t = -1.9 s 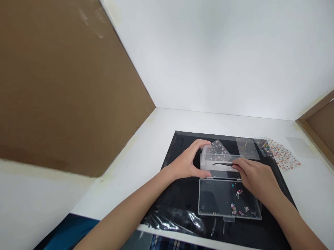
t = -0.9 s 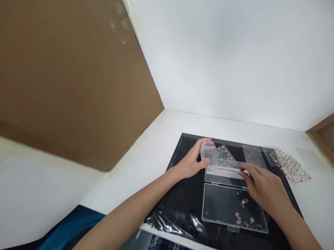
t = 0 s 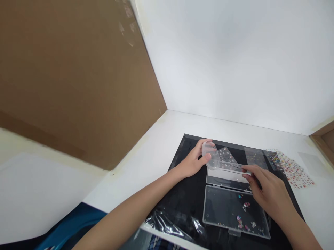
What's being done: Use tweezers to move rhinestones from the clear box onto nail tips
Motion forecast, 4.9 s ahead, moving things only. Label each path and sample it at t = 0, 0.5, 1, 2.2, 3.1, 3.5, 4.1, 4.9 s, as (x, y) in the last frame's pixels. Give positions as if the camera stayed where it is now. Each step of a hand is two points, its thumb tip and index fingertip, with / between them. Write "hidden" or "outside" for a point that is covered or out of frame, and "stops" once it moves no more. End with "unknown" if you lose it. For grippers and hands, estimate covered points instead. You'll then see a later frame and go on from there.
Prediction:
round clear plastic container: (210, 156) (208, 151) (208, 155) (208, 156) (210, 163) stops
curved metal tweezers: (237, 171) (237, 170) (234, 174) (231, 174) (230, 175) (230, 179) (231, 186) (228, 190)
left hand: (211, 155)/(212, 142) (200, 139)/(208, 139) (206, 147)/(216, 143) (207, 153)/(218, 144) (210, 164)/(224, 157) (211, 165)/(224, 159) (211, 164)/(224, 157) (211, 161)/(226, 149)
right hand: (246, 175)/(241, 170) (245, 175)/(241, 169) (242, 177)/(238, 172) (239, 180)/(234, 175) (238, 181)/(233, 176) (237, 182)/(232, 179) (238, 185)/(233, 184) (234, 189)/(225, 186)

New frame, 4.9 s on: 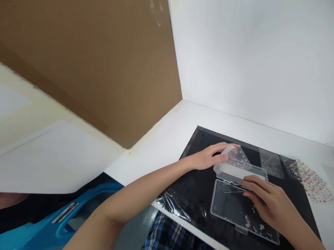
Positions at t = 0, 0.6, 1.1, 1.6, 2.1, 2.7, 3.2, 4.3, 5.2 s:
curved metal tweezers: (239, 189) (239, 190) (239, 189) (238, 191) (236, 192) (236, 192) (240, 192) (242, 195) (248, 185)
right hand: (247, 190)/(236, 184) (248, 190)/(238, 184) (248, 191)/(239, 185) (248, 190)/(240, 188) (250, 190)/(238, 191) (253, 193)/(235, 190) (253, 194)/(237, 181) (250, 196)/(238, 187) (253, 187)/(256, 200)

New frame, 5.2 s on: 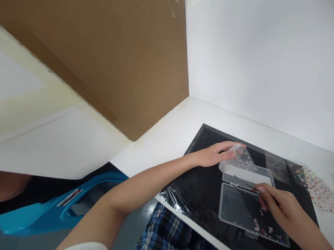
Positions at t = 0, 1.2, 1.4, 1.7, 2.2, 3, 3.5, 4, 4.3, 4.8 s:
curved metal tweezers: (253, 187) (244, 192) (246, 192) (245, 191) (245, 191) (245, 191) (246, 192) (250, 192) stops
right hand: (259, 189)/(260, 203) (249, 198)/(251, 202) (252, 198)/(253, 201) (251, 198)/(252, 199) (251, 198)/(252, 200) (254, 198)/(249, 193) (255, 196)/(251, 191) (257, 193)/(253, 190) (256, 192)/(251, 188) (256, 191)/(251, 188)

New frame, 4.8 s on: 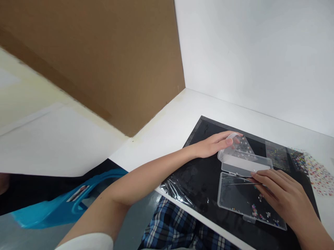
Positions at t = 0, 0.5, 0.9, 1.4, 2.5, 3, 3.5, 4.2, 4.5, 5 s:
round clear plastic container: (229, 146) (228, 146) (228, 146) (228, 147) (225, 136) (225, 137) (227, 142) stops
curved metal tweezers: (248, 181) (248, 181) (249, 182) (247, 181) (300, 174) (305, 198) (300, 190) (308, 197) (315, 200) (309, 194)
left hand: (235, 140)/(245, 138) (235, 141)/(245, 138) (235, 141)/(245, 138) (235, 144)/(245, 138) (219, 131)/(228, 120) (221, 127)/(228, 123) (226, 130)/(233, 131) (228, 131)/(234, 132) stops
right hand: (256, 179)/(250, 177) (256, 180)/(252, 178) (261, 182)/(252, 179) (263, 182)/(252, 179) (296, 177)/(290, 170) outside/(316, 205) (333, 213)/(310, 193) outside/(318, 201) outside/(323, 203) outside/(319, 194)

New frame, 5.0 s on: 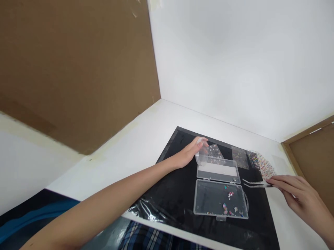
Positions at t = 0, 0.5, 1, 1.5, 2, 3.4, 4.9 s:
curved metal tweezers: (261, 184) (257, 181) (255, 182) (256, 181) (262, 178) (262, 183) (264, 181)
right hand: (281, 187)/(266, 183) (281, 180)/(256, 176) (280, 182)/(252, 179) (282, 185)/(255, 179) (266, 175)/(269, 187) (270, 183)/(265, 184) (271, 180)/(273, 183)

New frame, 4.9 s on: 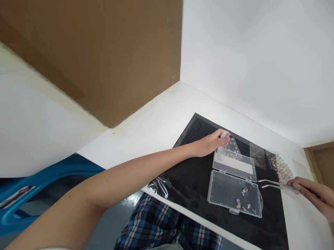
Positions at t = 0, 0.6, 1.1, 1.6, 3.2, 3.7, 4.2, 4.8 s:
round clear plastic container: (222, 144) (222, 145) (223, 146) (222, 144) (224, 165) (216, 162) (225, 149) (226, 151)
curved metal tweezers: (280, 185) (279, 184) (278, 184) (302, 172) (253, 172) (251, 171) (262, 170) (256, 165)
left hand: (229, 137)/(230, 139) (231, 138)/(230, 140) (231, 139)/(229, 140) (226, 136)/(231, 136) (215, 197)/(222, 166) (216, 172)/(219, 144) (222, 172)/(223, 131) (227, 169)/(231, 135)
right hand: (292, 186)/(290, 189) (313, 191)/(288, 184) (314, 195)/(285, 186) (307, 183)/(296, 174) (265, 177)/(259, 174) (262, 176)/(258, 173) (270, 174)/(267, 172) (264, 167)/(260, 165)

